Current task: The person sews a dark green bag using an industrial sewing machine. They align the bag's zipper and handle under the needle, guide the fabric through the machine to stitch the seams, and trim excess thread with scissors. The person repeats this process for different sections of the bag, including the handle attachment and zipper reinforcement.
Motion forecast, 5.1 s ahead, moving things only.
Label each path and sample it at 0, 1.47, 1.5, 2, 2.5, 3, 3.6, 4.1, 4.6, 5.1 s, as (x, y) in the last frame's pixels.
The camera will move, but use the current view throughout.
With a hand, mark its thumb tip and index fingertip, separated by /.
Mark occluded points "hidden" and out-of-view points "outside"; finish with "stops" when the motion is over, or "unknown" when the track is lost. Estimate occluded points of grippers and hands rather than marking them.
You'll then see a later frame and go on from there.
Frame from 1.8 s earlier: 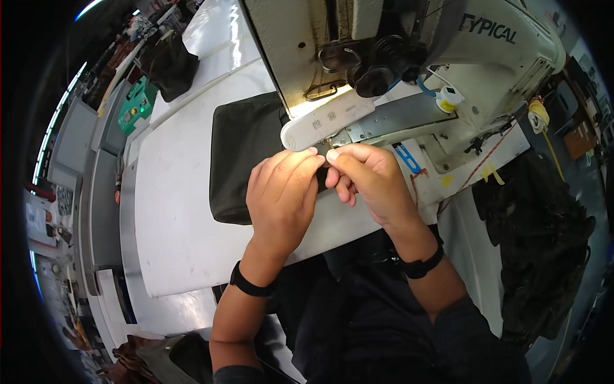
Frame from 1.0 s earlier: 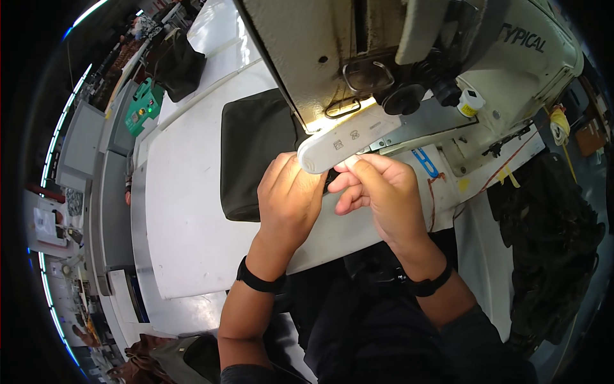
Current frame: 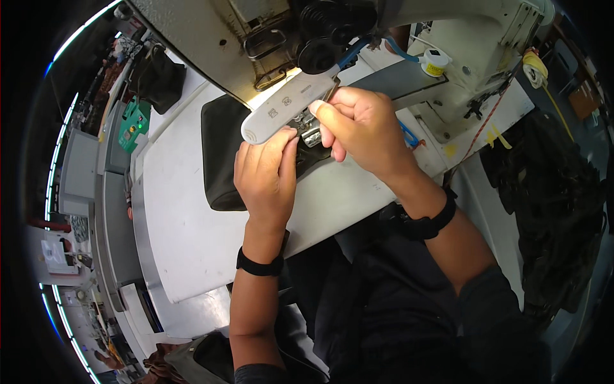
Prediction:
dark green bag: (235, 149) (238, 149) (241, 146) (280, 199) (297, 217) (295, 221) (298, 224) (295, 228) (297, 220) (310, 211)
metal swing-arm seam guide: (331, 93) (333, 87) (335, 88) (334, 92) (333, 90) (330, 93) (329, 95) (329, 95) (329, 95) (317, 116)
left hand: (290, 141)/(290, 132) (291, 140)/(284, 126) (282, 149)/(274, 134) (273, 231)/(256, 231) (292, 132)/(301, 133) (288, 137)/(295, 128) (285, 140)/(292, 141) (298, 149)/(298, 137) (299, 140)/(297, 121) (315, 144)/(306, 117)
right hand: (318, 107)/(320, 123) (315, 108)/(320, 122) (314, 107)/(319, 122) (315, 104)/(322, 120) (312, 110)/(322, 120) (312, 107)/(321, 121) (320, 159)/(308, 156) (327, 152)/(310, 149) (325, 146)/(314, 144) (333, 130)/(327, 115)

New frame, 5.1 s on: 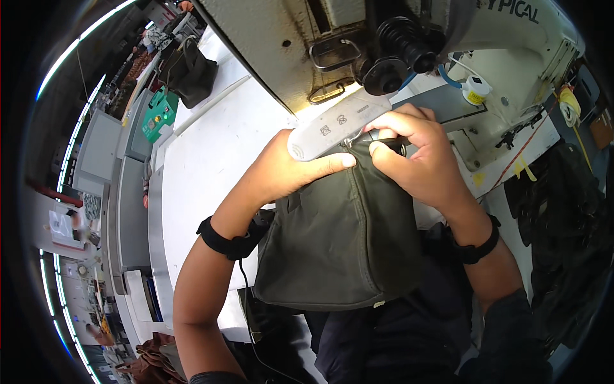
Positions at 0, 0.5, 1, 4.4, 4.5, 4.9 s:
dark green bag: (338, 228) (340, 229) (341, 227) (270, 164) (264, 161) (265, 160)
left hand: (351, 161)/(342, 131) (351, 159)/(337, 134) (350, 154)/(335, 147) (323, 177)/(344, 156) stops
right hand: (371, 150)/(366, 133) (367, 139)/(368, 138) (366, 136)/(365, 135) unknown

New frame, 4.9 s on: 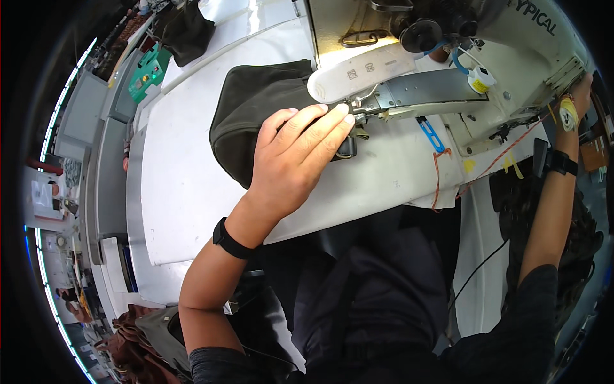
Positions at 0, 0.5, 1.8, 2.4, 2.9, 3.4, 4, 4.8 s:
dark green bag: (264, 113) (263, 113) (273, 106) (260, 107) (265, 107) (283, 128) (290, 150) (284, 142)
metal swing-arm seam guide: (368, 93) (368, 93) (368, 93) (382, 80) (393, 69) (392, 76) stops
left hand: (320, 138)/(347, 119) (319, 140)/(347, 118) (320, 144)/(356, 117) (312, 144)/(341, 117) (328, 148)/(341, 115) (220, 113)/(213, 104) (340, 192)/(333, 123) (351, 171)/(331, 114)

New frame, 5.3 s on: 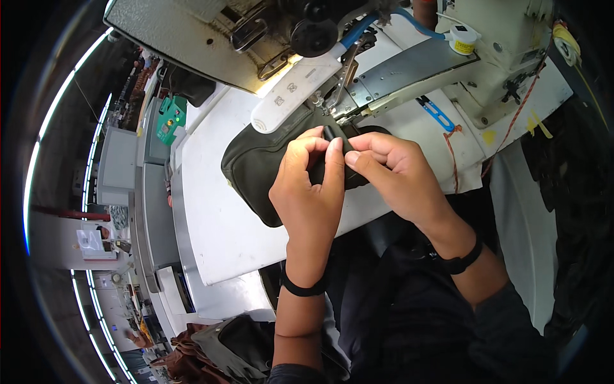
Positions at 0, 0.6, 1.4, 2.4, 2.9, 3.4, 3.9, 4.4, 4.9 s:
dark green bag: (278, 168) (278, 162) (311, 144) (274, 144) (263, 131) (269, 120) (264, 121) stops
metal swing-arm seam guide: (346, 79) (346, 79) (346, 79) (346, 79) (346, 79) (343, 81) (344, 99) stops
left hand: (336, 145)/(324, 145) (328, 135)/(323, 136) (308, 111)/(308, 115) (334, 168)/(332, 131) (328, 158)/(326, 121) (300, 150)/(322, 126) (320, 164)/(331, 123) stops
right hand: (351, 153)/(340, 151) (349, 142)/(344, 146) (340, 142)/(343, 140) (353, 135)/(342, 138) (350, 114)/(351, 134) (359, 92)/(341, 99) (350, 108)/(362, 102) (350, 103)/(359, 99) (349, 100)/(357, 96)

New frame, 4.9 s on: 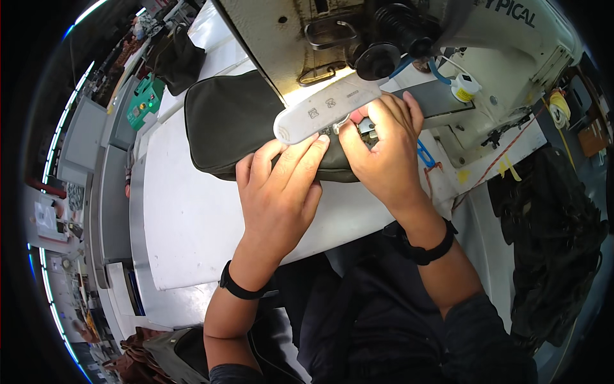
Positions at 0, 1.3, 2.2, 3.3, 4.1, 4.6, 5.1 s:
dark green bag: (251, 125) (251, 122) (254, 127) (254, 133) (244, 136) (248, 131) (317, 154)
sewing machine handwheel: hidden (565, 38) hidden (574, 62) (560, 45) (550, 33) hidden
left hand: (305, 179)/(324, 142) (328, 173)/(343, 141) (306, 177)/(331, 137) (303, 178)/(331, 137) (315, 176)/(332, 142) (374, 218)/(322, 163) (316, 164)/(295, 116)

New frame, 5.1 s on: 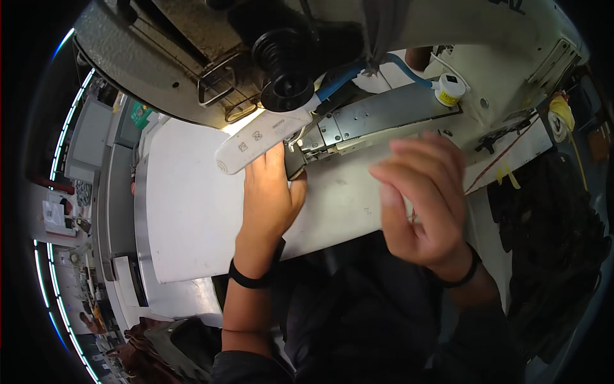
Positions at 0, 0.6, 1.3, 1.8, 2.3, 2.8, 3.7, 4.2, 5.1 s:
dark green bag: (293, 161) (290, 146) (285, 152) (286, 146) (287, 138) (291, 133) (291, 134) (288, 130) (287, 131)
left hand: (297, 169)/(274, 123) (287, 157)/(283, 107) (289, 173)/(299, 159) (291, 167)/(296, 152) (285, 160)/(288, 149) (276, 148)/(275, 140) (290, 156)/(288, 145) (282, 149)/(281, 140) (281, 164)/(282, 151)
right hand: (389, 188)/(380, 172) (313, 126)/(329, 119) (319, 166)/(306, 160) (303, 166)/(293, 166) (295, 161)/(289, 162) (304, 164)/(302, 173) (302, 159)/(298, 168) (299, 162)/(300, 174) (296, 164)/(305, 179)

